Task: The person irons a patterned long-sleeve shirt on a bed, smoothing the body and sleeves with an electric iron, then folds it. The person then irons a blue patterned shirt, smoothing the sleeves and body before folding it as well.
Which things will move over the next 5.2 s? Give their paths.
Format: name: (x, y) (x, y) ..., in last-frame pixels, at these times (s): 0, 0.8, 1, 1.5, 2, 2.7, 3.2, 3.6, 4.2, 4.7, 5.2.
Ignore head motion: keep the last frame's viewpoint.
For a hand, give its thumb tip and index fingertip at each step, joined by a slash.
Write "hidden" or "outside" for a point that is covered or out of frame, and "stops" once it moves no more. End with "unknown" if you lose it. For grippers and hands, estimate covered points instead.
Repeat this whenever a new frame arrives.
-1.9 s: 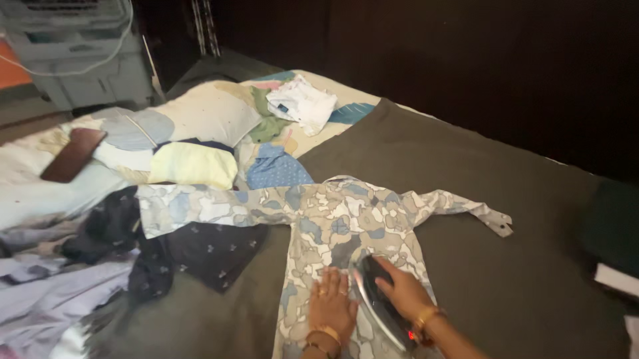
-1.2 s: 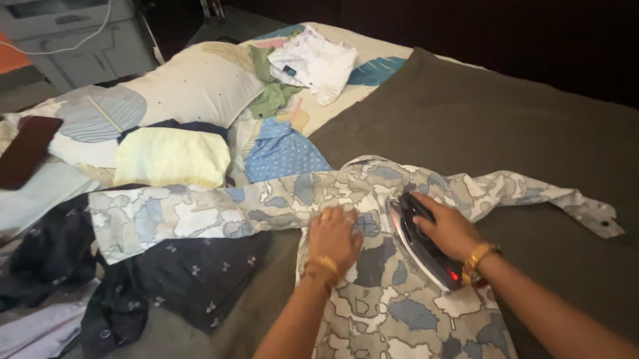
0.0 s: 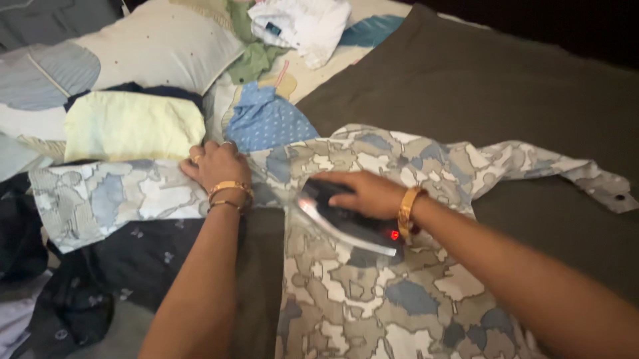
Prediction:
black and silver electric iron: (346, 219) (412, 224) (414, 229) (388, 173) (377, 194) (442, 203) (423, 289) outside (335, 348) outside (454, 356)
left hand: (239, 158)/(235, 154) (331, 137)/(324, 132) (331, 121)/(333, 125) (245, 142)/(245, 144) (319, 177)/(304, 149) (316, 209)/(302, 181) (305, 336)/(266, 281) (273, 351)/(266, 336) (187, 301)/(186, 298) (241, 294)/(240, 279) (352, 351)/(325, 304)
right hand: (331, 205)/(311, 177) (407, 210)/(391, 174) (399, 218)/(380, 179) (377, 149)/(378, 118) (371, 178)/(366, 150) (444, 185)/(445, 158) (413, 264)/(397, 227) outside/(389, 338) (321, 326)/(304, 283) outside (457, 330)/(464, 287)

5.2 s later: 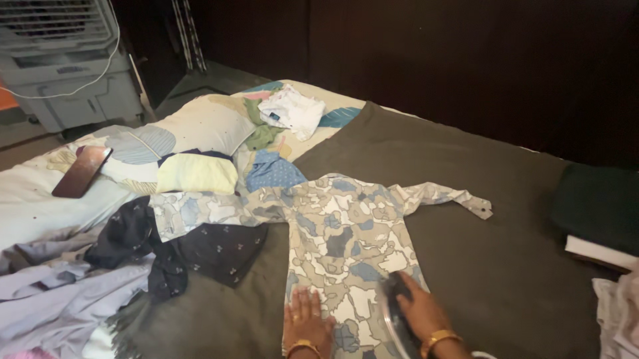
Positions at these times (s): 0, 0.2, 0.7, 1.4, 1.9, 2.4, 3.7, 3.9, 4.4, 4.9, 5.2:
black and silver electric iron: (399, 317) (443, 322) (356, 279) (299, 315) (296, 241) (290, 318) (448, 272) (455, 276) (441, 263) stops
left hand: (334, 321)/(315, 293) (328, 321)/(305, 296) (330, 321)/(310, 290) (269, 292)/(270, 285) (279, 303)/(280, 303) (245, 286)/(245, 283) (181, 231)/(166, 236) (181, 230)/(171, 233) (351, 180)/(344, 176) (289, 322)/(270, 306) (288, 314)/(281, 303)
right hand: (400, 298)/(403, 272) (441, 298)/(446, 276) (351, 267)/(352, 246) (307, 316)/(303, 279) (301, 227)/(305, 211) (293, 308)/(286, 275) (472, 259)/(468, 260) (508, 263)/(502, 265) (440, 228)/(436, 224) (375, 224)/(385, 228) (376, 212)/(388, 219)

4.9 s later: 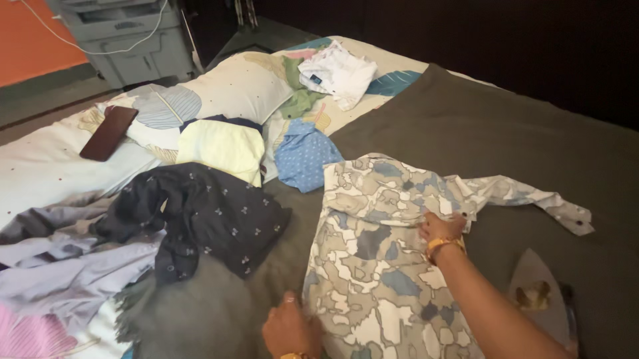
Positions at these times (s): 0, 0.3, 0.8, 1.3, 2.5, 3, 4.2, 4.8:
black and silver electric iron: (540, 304) (540, 304) (540, 304) (540, 304) (540, 304) (540, 304) (520, 299) (384, 191)
camouflage-pattern long-sleeve shirt: (387, 254) (391, 256) (412, 253) (403, 248) (402, 245) stops
left hand: (312, 320)/(292, 298) (311, 310)/(305, 296) (369, 340)/(360, 312) (381, 321)/(379, 313) (385, 304)/(382, 292) (389, 310)/(386, 296) (396, 332)/(371, 288) (372, 300)/(371, 289)
right hand: (425, 214)/(435, 219) (428, 200)/(441, 209) (467, 167)/(494, 162) (357, 176)/(368, 160) (367, 177)/(362, 157) (338, 212)/(343, 183) (546, 284)/(537, 287) (385, 180)/(384, 163)

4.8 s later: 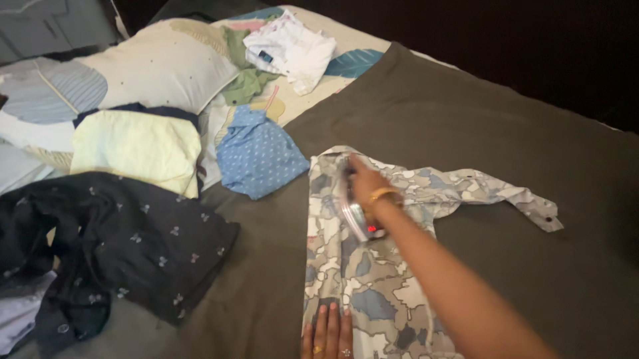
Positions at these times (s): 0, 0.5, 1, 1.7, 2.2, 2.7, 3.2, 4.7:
black and silver electric iron: (357, 201) (409, 216) (535, 264) (548, 275) stops
left hand: (344, 323)/(343, 309) (350, 333)/(343, 310) (350, 331)/(344, 310) (344, 322)/(341, 315) (342, 328)/(340, 314) (349, 327)/(341, 306) (353, 196)/(343, 175) (355, 207)/(338, 181)
right hand: (354, 179)/(352, 158) (402, 189)/(401, 167) (544, 231)/(545, 214) (463, 171)/(474, 159) (477, 203)/(489, 192) (468, 213)/(487, 201) (487, 206)/(495, 205) (488, 197)/(480, 180)

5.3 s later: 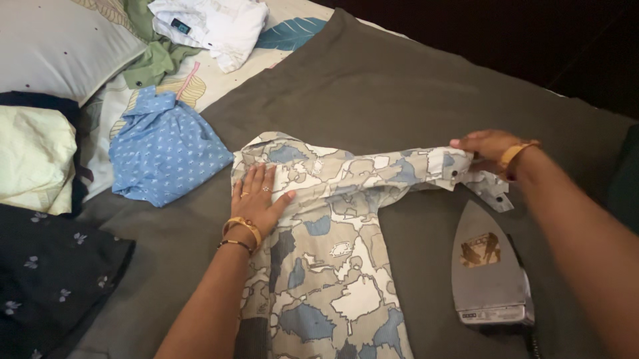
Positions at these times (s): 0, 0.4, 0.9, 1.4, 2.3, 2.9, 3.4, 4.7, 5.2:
black and silver electric iron: (489, 267) (489, 267) (489, 267) (489, 267) (447, 256) (310, 184) (349, 335) outside (527, 314)
left hand: (292, 194)/(272, 167) (304, 206)/(279, 162) (301, 199)/(290, 174) (255, 193)/(229, 165) (290, 214)/(281, 184) (251, 214)/(233, 182) outside/(264, 330) outside outside/(418, 326)
right hand: (449, 145)/(453, 155) (433, 165)/(438, 154) (309, 135)/(311, 93) (316, 159)/(317, 142) (454, 221)/(454, 235) (314, 150)/(320, 153) (336, 274)/(331, 264) outside (537, 269)/(520, 259)

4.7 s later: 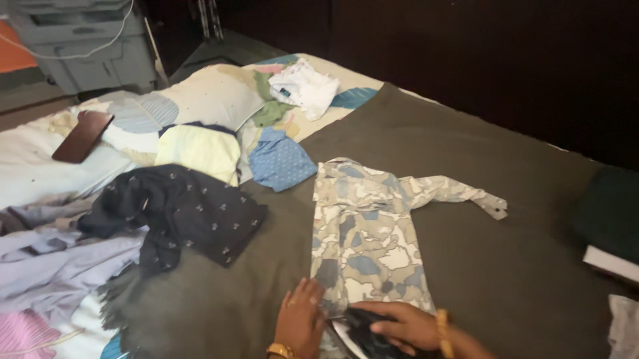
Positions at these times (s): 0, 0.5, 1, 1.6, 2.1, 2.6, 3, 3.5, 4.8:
black and silver electric iron: (365, 336) (521, 295) (515, 294) (515, 294) (515, 294) (515, 294) (515, 294) (515, 294) (381, 244)
camouflage-pattern long-sleeve shirt: (366, 244) (363, 249) (360, 258) (351, 253) (355, 245) (350, 252) stops
left hand: (324, 317)/(319, 292) (453, 332)/(437, 295) (424, 308)/(423, 280) (371, 317)/(382, 297) (368, 318)/(367, 288) (384, 327)/(355, 284) (382, 327)/(367, 296) (395, 350)/(395, 323) (385, 358)/(378, 350)
right hand: (377, 327)/(358, 303) (538, 274)/(527, 269) (477, 211)/(481, 191) (388, 129)/(382, 119) (360, 175)/(355, 160) (396, 307)/(401, 283) (401, 324)/(404, 297) (457, 300)/(449, 292) (380, 222)/(383, 206)

